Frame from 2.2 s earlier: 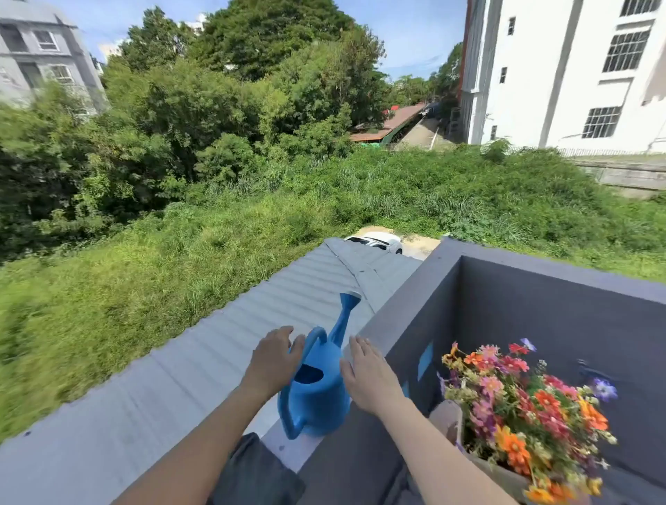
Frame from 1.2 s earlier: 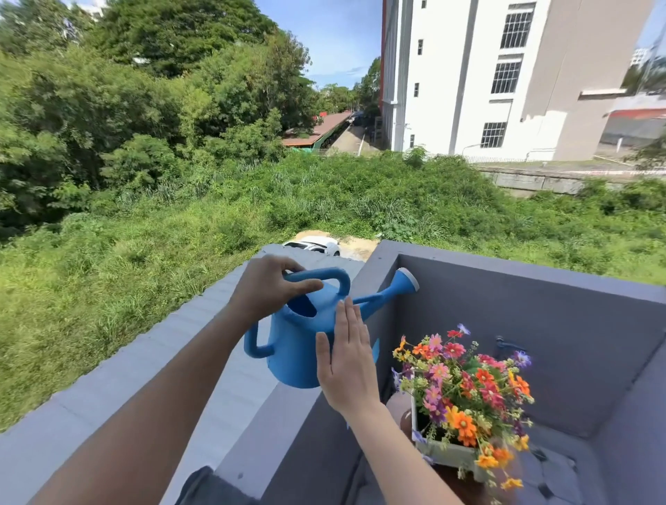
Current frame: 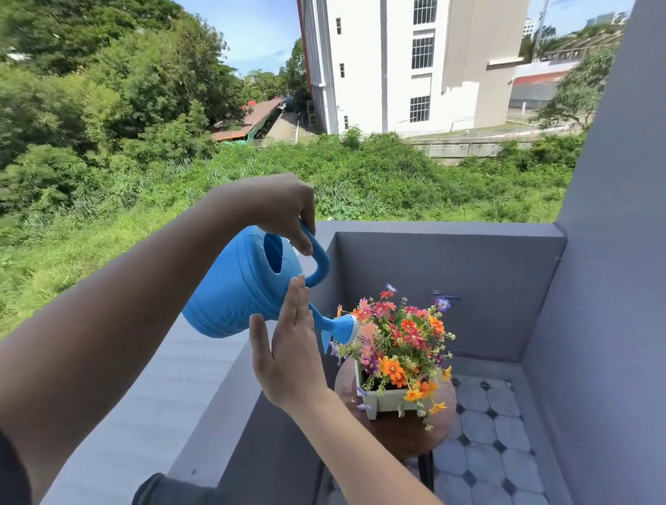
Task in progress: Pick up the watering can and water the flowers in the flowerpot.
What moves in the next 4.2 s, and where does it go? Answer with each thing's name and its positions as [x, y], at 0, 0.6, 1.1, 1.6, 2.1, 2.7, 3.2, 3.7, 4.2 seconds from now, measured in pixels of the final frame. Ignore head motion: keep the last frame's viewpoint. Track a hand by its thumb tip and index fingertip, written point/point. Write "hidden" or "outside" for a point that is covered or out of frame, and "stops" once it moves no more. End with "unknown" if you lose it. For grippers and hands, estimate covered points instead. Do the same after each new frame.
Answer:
blue watering can: [246, 283] [263, 303] [243, 324] [250, 297] [266, 314] [230, 288] [245, 258] [237, 276] [236, 257]
left hand: [316, 252]/[315, 238] [338, 263]/[335, 252] [327, 281]/[323, 269] [328, 256]/[322, 243] [346, 273]/[341, 261] [318, 246]/[311, 235] [328, 211]/[320, 200] [326, 225]/[318, 217] [321, 211]/[313, 204]
right hand: [255, 317]/[295, 275] [279, 342]/[317, 290] [263, 364]/[300, 308] [264, 338]/[304, 281] [280, 351]/[320, 297] [249, 319]/[293, 270] [262, 286]/[308, 240] [260, 298]/[306, 251] [257, 285]/[300, 240]

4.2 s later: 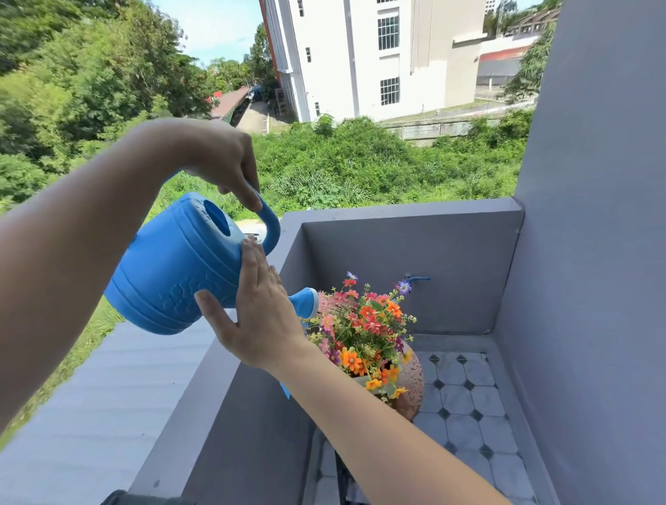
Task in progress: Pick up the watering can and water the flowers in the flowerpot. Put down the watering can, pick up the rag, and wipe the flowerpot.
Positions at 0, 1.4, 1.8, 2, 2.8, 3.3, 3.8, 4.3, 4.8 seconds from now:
blue watering can: [177, 264] [203, 271] [186, 282] [192, 274] [176, 278] [210, 345] [197, 381] [201, 396] [207, 394]
left hand: [266, 208]/[258, 202] [290, 222]/[288, 217] [281, 234]/[275, 226] [281, 227]/[278, 219] [262, 227]/[258, 218] [213, 292]/[211, 289] [156, 341]/[160, 346] [166, 380]/[167, 383] [171, 381]/[165, 388]
right hand: [201, 292]/[247, 240] [214, 300]/[268, 249] [198, 317]/[254, 261] [199, 310]/[259, 256] [187, 307]/[243, 257] [193, 354]/[236, 304] [197, 356]/[219, 327] [201, 378]/[214, 353] [207, 380]/[223, 353]

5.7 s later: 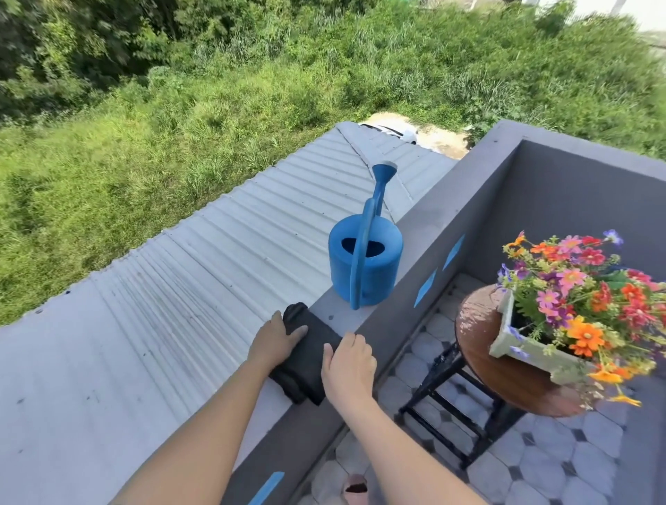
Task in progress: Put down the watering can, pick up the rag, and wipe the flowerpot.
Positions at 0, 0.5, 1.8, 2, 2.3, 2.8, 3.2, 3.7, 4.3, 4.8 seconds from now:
dark gray rag: [305, 354] [294, 357] [508, 339] [526, 357] [526, 345] [539, 307] [547, 303] [575, 297] [578, 300] [561, 332]
white flowerpot with colorful flowers: [570, 318] [570, 318] [570, 318] [558, 334] [556, 323] [567, 294] [569, 289] [570, 292] [568, 286] [572, 285]
left hand: [307, 325]/[286, 326] [298, 324]/[281, 333] [465, 317]/[460, 306] [475, 316]/[477, 314] [479, 309]/[478, 305] [489, 289]/[491, 288] [494, 287]/[493, 291] [520, 298]/[500, 275] [537, 312]/[567, 307] [533, 349]/[558, 353]
right hand: [329, 341]/[344, 339] [323, 334]/[329, 329] [548, 373]/[573, 362] [536, 357]/[546, 350] [540, 350]/[552, 340] [569, 321]/[571, 321] [581, 304]/[573, 304] [591, 300]/[571, 305] [590, 300]/[580, 299] [593, 298]/[578, 298]

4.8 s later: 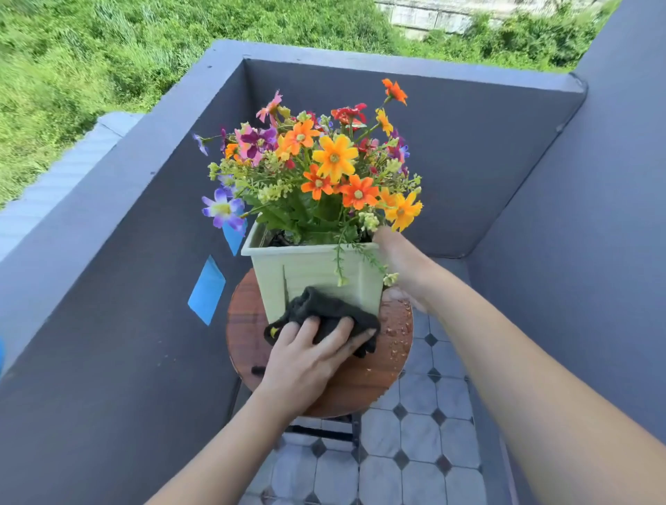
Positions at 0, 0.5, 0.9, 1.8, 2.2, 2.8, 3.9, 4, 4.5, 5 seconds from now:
dark gray rag: [324, 318] [317, 311] [231, 273] [221, 281] [223, 283] [262, 285] [272, 241] [266, 241] [305, 280] [288, 295]
white flowerpot with colorful flowers: [317, 231] [317, 227] [316, 217] [311, 222] [312, 229] [324, 217] [351, 222] [348, 225] [350, 223] [357, 223]
left hand: [331, 334]/[363, 319] [321, 330]/[342, 320] [222, 303]/[249, 270] [238, 211]/[257, 232] [248, 231]/[232, 245] [272, 221]/[264, 248] [275, 239]/[263, 210] [272, 239]/[255, 213] [305, 321]/[313, 269] [289, 337]/[298, 284]
right hand: [367, 230]/[361, 234] [369, 226]/[353, 234] [365, 220]/[352, 228] [361, 228]/[354, 240] [357, 215]/[345, 230] [319, 253]/[354, 255] [377, 250]/[368, 246] [379, 250]/[368, 249] [379, 260]/[366, 258] [383, 261]/[378, 260]

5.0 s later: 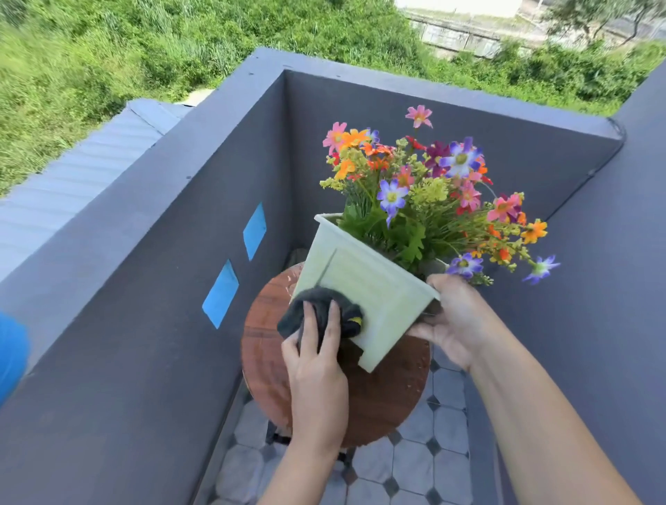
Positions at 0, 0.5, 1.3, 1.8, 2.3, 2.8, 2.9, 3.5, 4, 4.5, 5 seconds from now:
dark gray rag: [319, 314] [373, 343] [286, 295] [311, 303] [367, 294] [383, 283] [349, 249] [345, 255] [335, 251] [352, 227] [335, 309]
white flowerpot with colorful flowers: [395, 252] [394, 254] [380, 266] [387, 253] [421, 255] [409, 255] [415, 264] [447, 223] [446, 227] [461, 237] [513, 232]
left hand: [316, 356]/[330, 305] [357, 366]/[396, 350] [330, 246]/[312, 259] [329, 254]/[312, 257] [386, 268]/[365, 262] [388, 286]/[383, 251] [352, 253]/[348, 224] [354, 270]/[347, 240] [350, 269]/[345, 241] [348, 204]/[354, 194] [332, 342]/[333, 305]
right hand: [418, 293]/[417, 294] [419, 293]/[412, 295] [432, 298]/[430, 300] [450, 288]/[436, 287] [398, 290]/[397, 299] [420, 309]/[411, 299] [424, 318]/[426, 313] [458, 283]/[466, 287] [462, 290]/[479, 299] [477, 302]/[497, 307] [520, 293]/[529, 296]

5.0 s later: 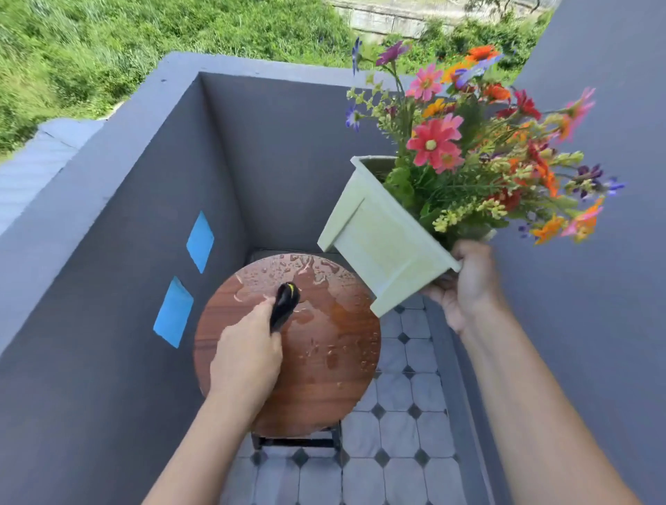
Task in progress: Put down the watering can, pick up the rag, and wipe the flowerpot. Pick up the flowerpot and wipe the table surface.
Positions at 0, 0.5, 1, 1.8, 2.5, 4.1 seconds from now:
dark gray rag: [284, 305] [290, 382] [349, 336] [330, 290] [239, 348] [372, 384]
white flowerpot with colorful flowers: [427, 203] [433, 198] [434, 183] [414, 187] [398, 185] [427, 185]
left hand: [286, 338]/[282, 302] [322, 397]/[330, 374] [381, 306]/[369, 297] [348, 273]/[338, 251] [245, 317]/[214, 305] [354, 394]/[353, 384]
right hand: [442, 257]/[448, 258] [439, 248]/[445, 242] [433, 228]/[450, 220] [422, 233]/[440, 214] [409, 233]/[417, 230] [429, 233]/[459, 218]

